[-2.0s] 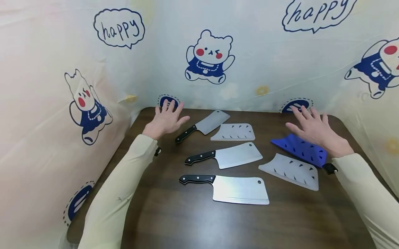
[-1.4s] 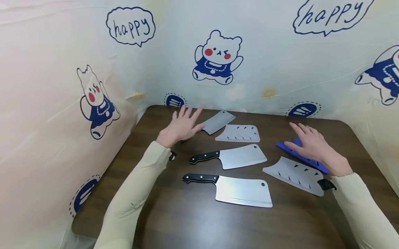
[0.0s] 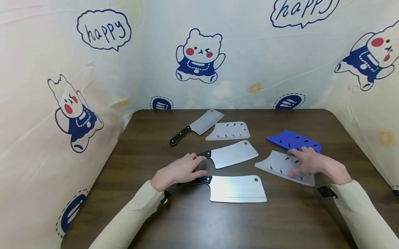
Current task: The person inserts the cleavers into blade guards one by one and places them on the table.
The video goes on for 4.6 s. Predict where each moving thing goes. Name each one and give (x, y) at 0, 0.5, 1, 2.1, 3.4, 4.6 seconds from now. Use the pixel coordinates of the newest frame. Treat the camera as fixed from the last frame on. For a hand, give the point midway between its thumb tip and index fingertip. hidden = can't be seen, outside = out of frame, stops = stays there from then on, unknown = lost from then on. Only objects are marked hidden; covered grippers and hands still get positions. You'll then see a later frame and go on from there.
steel cleaver with black handle: (227, 188) (227, 188) (225, 186) (226, 170) (214, 131) (211, 123)
translucent white blade guard: (287, 168) (289, 169) (289, 164) (288, 152) (290, 127) (284, 130)
left hand: (200, 167) (198, 181) (195, 179) (197, 161) (185, 131) (180, 126)
right hand: (282, 164) (286, 165) (287, 162) (289, 148) (301, 111) (296, 111)

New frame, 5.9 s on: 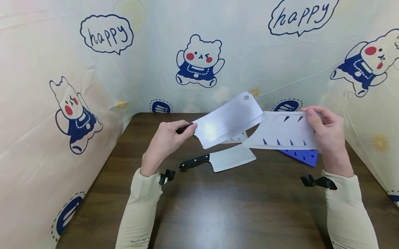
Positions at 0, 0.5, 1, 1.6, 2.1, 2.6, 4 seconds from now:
steel cleaver with black handle: (216, 125) (214, 150) (214, 150) (233, 150) (235, 152) (232, 158) (233, 182)
translucent white blade guard: (285, 130) (283, 140) (279, 142) (256, 146) (253, 151) (248, 158) (248, 181)
left hand: (189, 129) (189, 146) (190, 147) (203, 149) (208, 151) (209, 156) (209, 180)
right hand: (301, 110) (294, 116) (287, 118) (265, 123) (259, 131) (256, 142) (249, 167)

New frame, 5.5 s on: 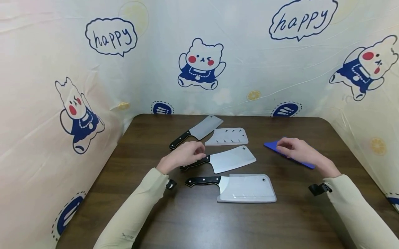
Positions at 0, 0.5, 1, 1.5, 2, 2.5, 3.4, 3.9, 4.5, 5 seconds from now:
steel cleaver with black handle: (223, 161) (223, 161) (223, 161) (222, 162) (222, 158) (223, 150) (226, 137) (223, 125) (215, 120) (219, 121)
blue blade guard: (287, 152) (287, 152) (287, 152) (291, 151) (290, 152) (287, 148) (290, 136) (287, 132) (282, 126) (283, 127)
left hand: (199, 154) (195, 158) (195, 163) (194, 163) (194, 157) (195, 151) (198, 139) (192, 130) (184, 127) (186, 128)
right hand: (272, 149) (283, 146) (285, 148) (288, 151) (291, 152) (293, 148) (294, 129) (294, 121) (297, 111) (300, 110)

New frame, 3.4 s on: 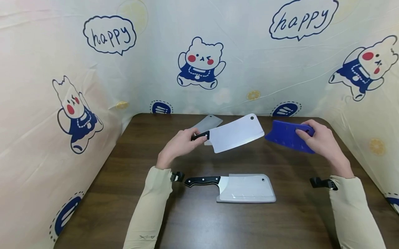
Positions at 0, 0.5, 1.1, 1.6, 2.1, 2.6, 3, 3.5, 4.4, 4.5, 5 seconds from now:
steel cleaver with black handle: (226, 137) (223, 125) (215, 120) (219, 121) (217, 120) (221, 119) (217, 130) (220, 153) (222, 146) stops
blue blade guard: (291, 136) (288, 133) (283, 126) (284, 128) (284, 127) (287, 126) (285, 130) (280, 141) (271, 138) (271, 138) (251, 145)
left hand: (197, 139) (192, 130) (184, 127) (186, 128) (185, 128) (190, 128) (186, 136) (191, 151) (195, 146) (196, 146) (206, 148)
right hand: (294, 129) (294, 121) (297, 111) (300, 110) (302, 110) (307, 108) (305, 109) (300, 115) (287, 115) (282, 116) (262, 124)

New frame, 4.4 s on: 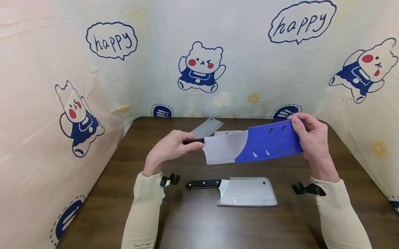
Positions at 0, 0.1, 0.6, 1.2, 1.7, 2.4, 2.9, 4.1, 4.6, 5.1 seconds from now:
steel cleaver with black handle: (223, 149) (222, 149) (225, 148) (224, 152) (230, 155) (240, 159) (239, 163) stops
blue blade guard: (271, 140) (270, 140) (251, 148) (248, 153) (253, 157) (261, 161) (259, 166) stops
translucent white blade guard: (228, 133) (228, 133) (228, 133) (228, 133) (228, 133) (228, 133) (228, 133) (228, 133) (228, 133) (232, 142)
left hand: (195, 149) (196, 149) (207, 151) (206, 157) (213, 156) (219, 158) (218, 158) (189, 142) (181, 143) (173, 144)
right hand: (287, 118) (282, 118) (262, 126) (257, 135) (260, 141) (266, 146) (261, 148) (237, 141) (233, 144) (232, 142)

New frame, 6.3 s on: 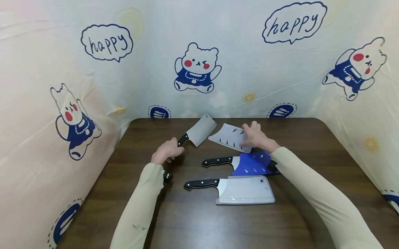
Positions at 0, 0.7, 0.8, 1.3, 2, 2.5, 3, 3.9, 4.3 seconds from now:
steel cleaver with black handle: (196, 133) (199, 126) (200, 126) (203, 125) (209, 124) (207, 123) (208, 125) (214, 128) (217, 144)
translucent white blade guard: (232, 138) (239, 132) (241, 132) (252, 126) (272, 127) (272, 128) (270, 128) (276, 130) (279, 134)
left hand: (173, 149) (176, 140) (178, 138) (177, 137) (174, 137) (171, 137) (172, 138) (178, 140) (181, 150)
right hand: (235, 137) (241, 129) (244, 127) (258, 118) (286, 112) (288, 112) (286, 113) (291, 112) (292, 115)

